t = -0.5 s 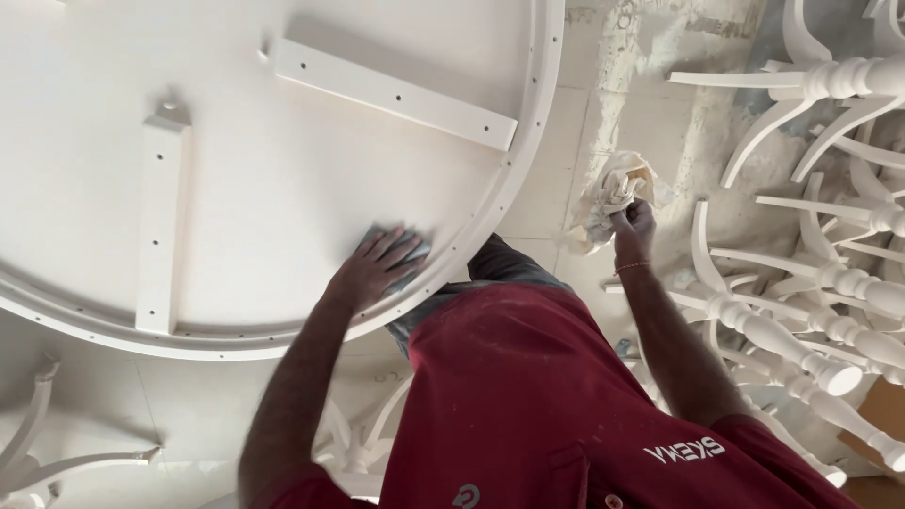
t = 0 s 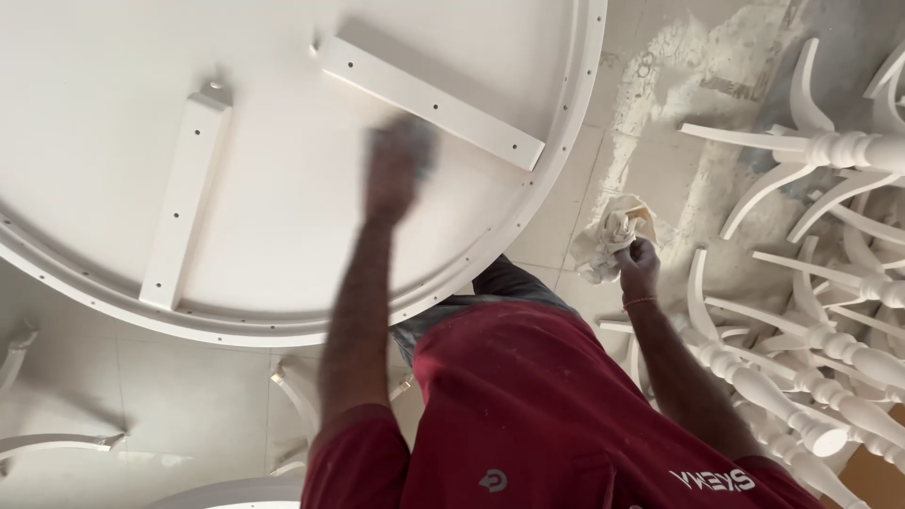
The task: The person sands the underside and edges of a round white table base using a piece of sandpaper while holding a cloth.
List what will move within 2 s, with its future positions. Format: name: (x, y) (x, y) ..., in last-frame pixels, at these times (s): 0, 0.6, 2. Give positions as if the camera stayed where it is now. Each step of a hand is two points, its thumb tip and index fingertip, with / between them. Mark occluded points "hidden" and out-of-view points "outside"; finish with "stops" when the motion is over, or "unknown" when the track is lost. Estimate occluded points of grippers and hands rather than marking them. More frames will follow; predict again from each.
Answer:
blue-grey sandpaper piece: (406, 150) (468, 177) (275, 207)
crumpled off-white cloth: (611, 236) (606, 236) (515, 221)
left hand: (412, 158)/(420, 129) (469, 191)/(489, 171) (274, 231)/(280, 198)
right hand: (616, 245)/(621, 244) (612, 237)/(619, 232) (512, 236)/(518, 233)

